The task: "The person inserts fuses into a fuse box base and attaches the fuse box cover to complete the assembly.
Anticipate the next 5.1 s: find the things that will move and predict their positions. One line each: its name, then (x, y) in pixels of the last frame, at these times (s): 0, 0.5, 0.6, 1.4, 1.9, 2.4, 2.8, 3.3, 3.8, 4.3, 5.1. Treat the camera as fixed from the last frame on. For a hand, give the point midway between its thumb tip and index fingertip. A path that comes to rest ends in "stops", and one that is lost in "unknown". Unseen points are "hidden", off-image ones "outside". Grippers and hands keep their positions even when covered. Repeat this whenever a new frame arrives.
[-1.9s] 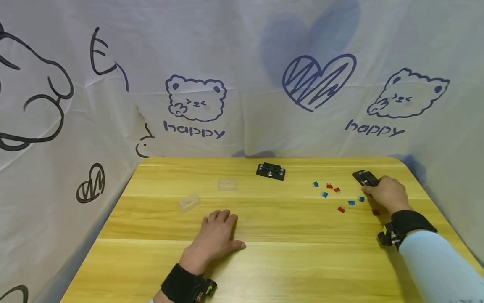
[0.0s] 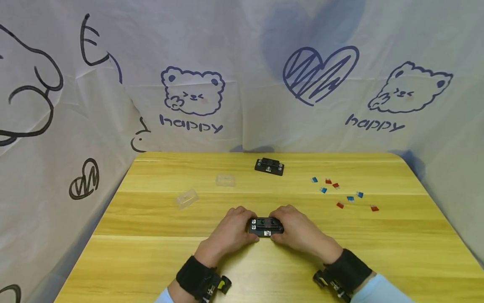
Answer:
blue blade fuse: (324, 190) (324, 190) (324, 190) (324, 190) (323, 190) (318, 189) (288, 191) (264, 210) (260, 217) stops
right hand: (268, 225) (271, 225) (272, 225) (318, 185) (317, 188) (313, 187) (283, 188) (262, 206) (259, 213) stops

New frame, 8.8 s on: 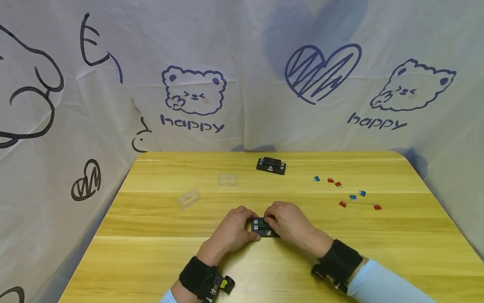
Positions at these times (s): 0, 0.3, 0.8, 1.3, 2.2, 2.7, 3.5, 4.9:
blue blade fuse: (317, 178) (317, 178) (317, 178) (316, 178) (315, 180) (297, 187) (267, 219) (263, 222)
right hand: (263, 215) (276, 203) (307, 179) (310, 173) (311, 178) (292, 185) (264, 215) (261, 221)

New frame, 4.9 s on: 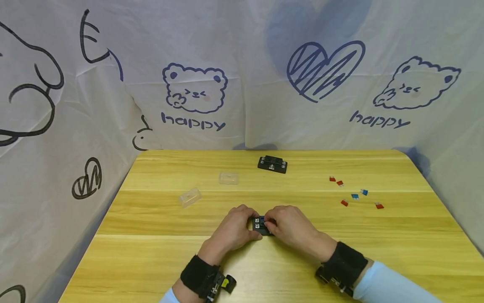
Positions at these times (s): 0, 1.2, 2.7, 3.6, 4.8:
right hand: (263, 220) (262, 218) (262, 219) (301, 201) (338, 200)

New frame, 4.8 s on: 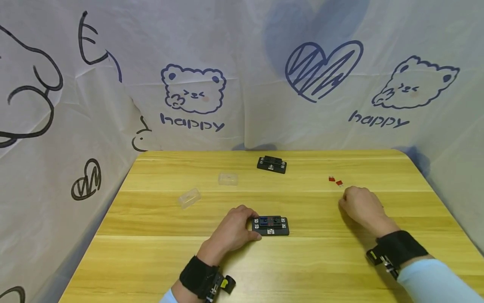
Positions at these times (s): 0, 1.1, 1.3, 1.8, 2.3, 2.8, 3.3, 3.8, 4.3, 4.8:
red blade fuse: hidden (293, 203) (286, 206) (277, 213) (275, 216) stops
right hand: (337, 200) (290, 201) (283, 204) (274, 210) (273, 211) stops

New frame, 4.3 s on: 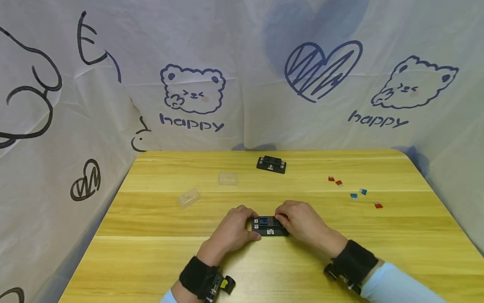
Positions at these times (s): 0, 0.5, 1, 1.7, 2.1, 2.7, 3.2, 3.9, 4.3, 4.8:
red blade fuse: (338, 183) (338, 183) (338, 183) (338, 183) (338, 183) (338, 183) hidden hidden (336, 183) (313, 189)
right hand: (272, 213) (271, 214) (272, 214) (272, 214) (274, 213) (294, 195) (328, 178) (333, 180) (329, 181) (308, 187)

